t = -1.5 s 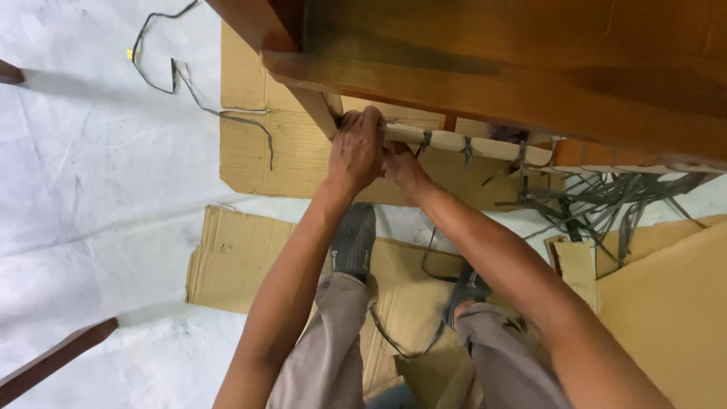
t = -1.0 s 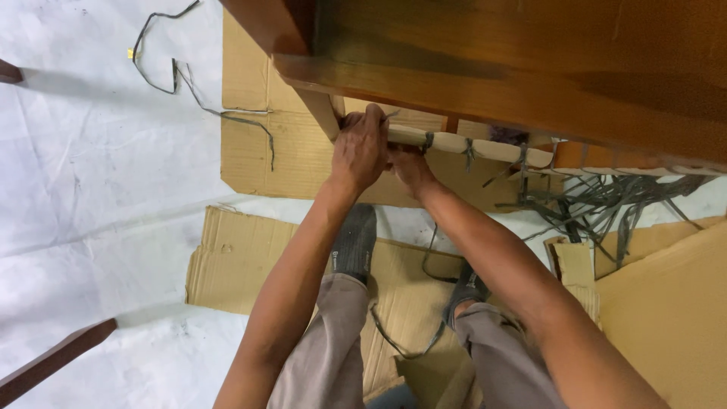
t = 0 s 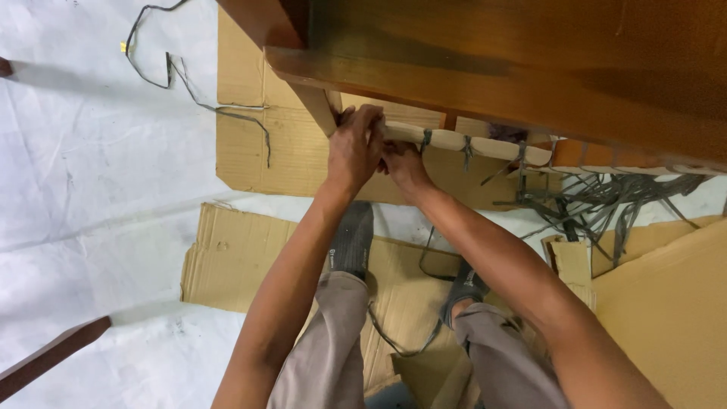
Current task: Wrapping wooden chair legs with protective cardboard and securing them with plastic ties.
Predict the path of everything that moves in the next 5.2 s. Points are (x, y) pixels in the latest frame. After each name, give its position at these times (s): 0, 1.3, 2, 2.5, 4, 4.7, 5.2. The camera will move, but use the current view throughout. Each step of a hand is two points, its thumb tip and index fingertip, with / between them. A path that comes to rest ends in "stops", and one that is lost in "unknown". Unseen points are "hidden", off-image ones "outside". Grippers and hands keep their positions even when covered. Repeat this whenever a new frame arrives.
dark plastic tie strip: (432, 233) (434, 225) (432, 213) (433, 208) (428, 193) (431, 221) (434, 216)
left hand: (378, 121)/(379, 113) (379, 125)/(381, 118) (378, 130)/(382, 123) (377, 125)/(376, 120) (376, 121)/(373, 120) (368, 113)/(363, 112) (372, 124)/(372, 120)
right hand: (379, 146)/(376, 156) (388, 148)/(388, 140) (391, 129)/(394, 121) (391, 125)/(393, 115) (383, 127)/(384, 124) (379, 153)/(382, 156) (381, 130)/(380, 120)

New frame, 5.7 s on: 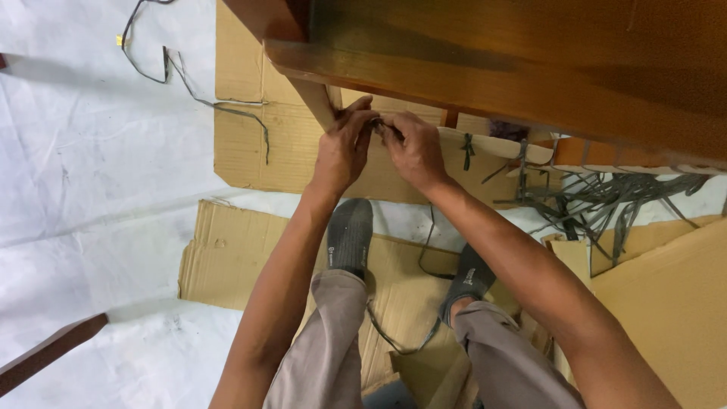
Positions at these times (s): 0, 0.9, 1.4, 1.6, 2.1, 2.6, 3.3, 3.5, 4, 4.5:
dark plastic tie strip: (433, 216) (432, 214) (432, 215) (432, 211) (430, 208) (431, 208) (431, 218) (431, 221) (415, 168) (421, 180)
right hand: (382, 126)/(381, 120) (382, 120)/(383, 116) (383, 131)/(381, 118) (383, 129)/(381, 119) (381, 127)/(381, 119) (380, 129)/(381, 121) (386, 148)/(387, 142) (385, 150)/(388, 146) (403, 182)/(404, 177) (416, 223)/(417, 199)

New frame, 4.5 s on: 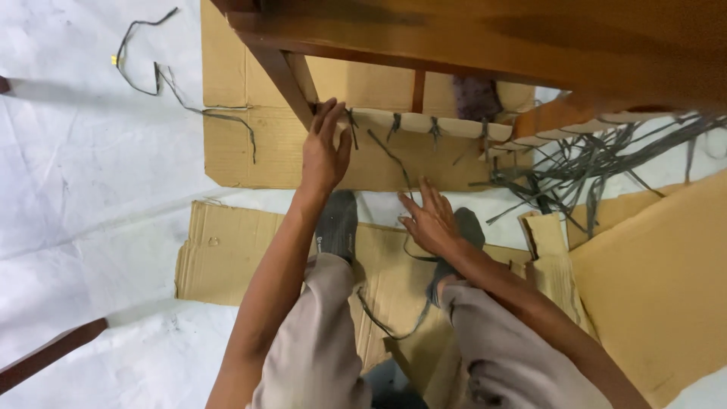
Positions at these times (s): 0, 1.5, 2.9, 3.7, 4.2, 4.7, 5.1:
brown wooden chair: (466, 34) (466, 34) outside outside outside outside outside
dark plastic tie strip: (406, 176) outside outside outside hidden hidden hidden
large flat cardboard sheet: (363, 91) (363, 91) (363, 91) (398, 111) (385, 39) (324, 31) outside
left hand: (346, 130)/(341, 104) outside outside (377, 9)/outside outside outside outside
right hand: (404, 218)/(403, 195) outside outside outside outside outside outside

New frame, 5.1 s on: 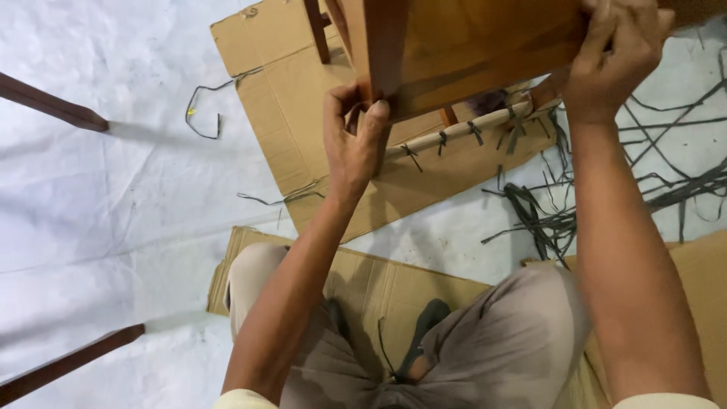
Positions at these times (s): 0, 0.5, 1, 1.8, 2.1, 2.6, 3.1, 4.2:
brown wooden chair: (460, 45) (463, 69) (436, 127) stops
dark plastic tie strip: hidden hidden (505, 180) (548, 298) (546, 302) (512, 320) (557, 353) (426, 221)
small cardboard wrapping strip: (548, 287) (548, 287) (548, 287) (548, 287) (548, 287) (551, 321) (562, 356) (391, 236)
large flat cardboard sheet: (335, 125) (344, 159) stops
left hand: (378, 107)/(358, 90) (380, 155)/(364, 113) (436, 226)/(425, 195) (521, 304)/(528, 297) (519, 304)/(519, 299) (509, 311)/(508, 299) (530, 311)/(533, 279) (386, 216)/(371, 194)
right hand: (602, 14)/(582, 15) (564, 126)/(555, 117) (533, 200)/(529, 194) (567, 303)/(559, 289) (573, 298)/(573, 288) (538, 341)/(543, 336) (569, 369)/(565, 365) (442, 230)/(449, 226)

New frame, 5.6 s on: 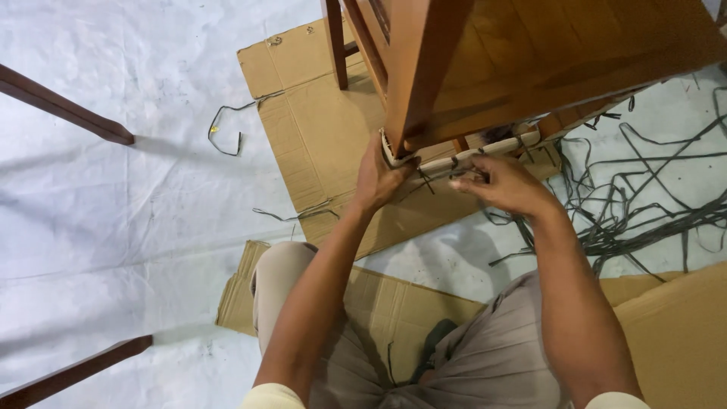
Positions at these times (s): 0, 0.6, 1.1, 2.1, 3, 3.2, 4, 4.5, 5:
dark plastic tie strip: (443, 176) (442, 179) (436, 142) hidden hidden hidden (363, 116) (363, 117) (357, 132)
small cardboard wrapping strip: (395, 159) (380, 143) (381, 134) (380, 142) (393, 151) (395, 150) (391, 151) stops
left hand: (417, 161)/(397, 134) (400, 140)/(381, 124) (400, 136)/(388, 117) (401, 138)/(382, 120) (395, 154)/(392, 114) (399, 153)/(400, 119) (407, 143)/(395, 110) (383, 165)/(396, 125) (377, 133)/(383, 128)
right hand: (452, 186)/(459, 174) (451, 181)/(455, 168) (451, 147)/(451, 148) (404, 133)/(400, 128) (382, 153)/(394, 120) (378, 150)/(402, 115) (380, 153)/(390, 131) stops

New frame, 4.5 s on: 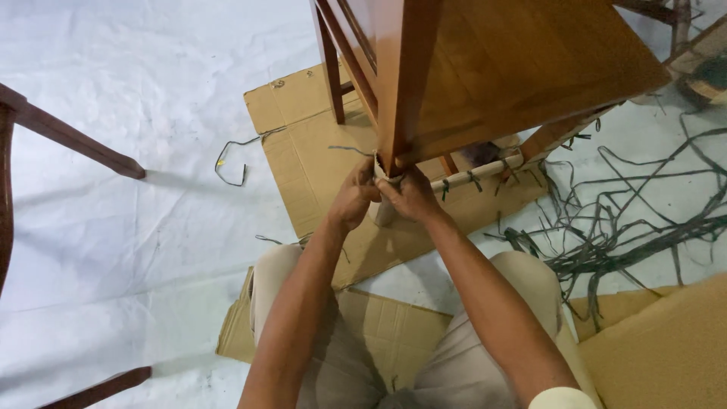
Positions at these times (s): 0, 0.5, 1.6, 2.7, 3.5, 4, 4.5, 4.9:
dark plastic tie strip: (358, 151) (353, 166) (357, 174) (374, 171) (379, 169) (377, 173) (381, 180) (384, 179)
small cardboard wrapping strip: (386, 185) (385, 186) (383, 173) (383, 168) stops
left hand: (379, 196)/(390, 157) (373, 166)/(378, 161) (370, 170)/(371, 166) (378, 170)/(374, 168) (378, 169)/(370, 173) (373, 171)/(372, 176) (384, 196)/(381, 193) (390, 207)/(390, 196)
right hand: (378, 182)/(384, 164) (377, 181)/(385, 167) (376, 173)/(386, 156) (386, 172)/(395, 166) (391, 176)/(395, 172) (386, 184)/(390, 181) (389, 174)/(388, 182) (387, 176)/(387, 180)

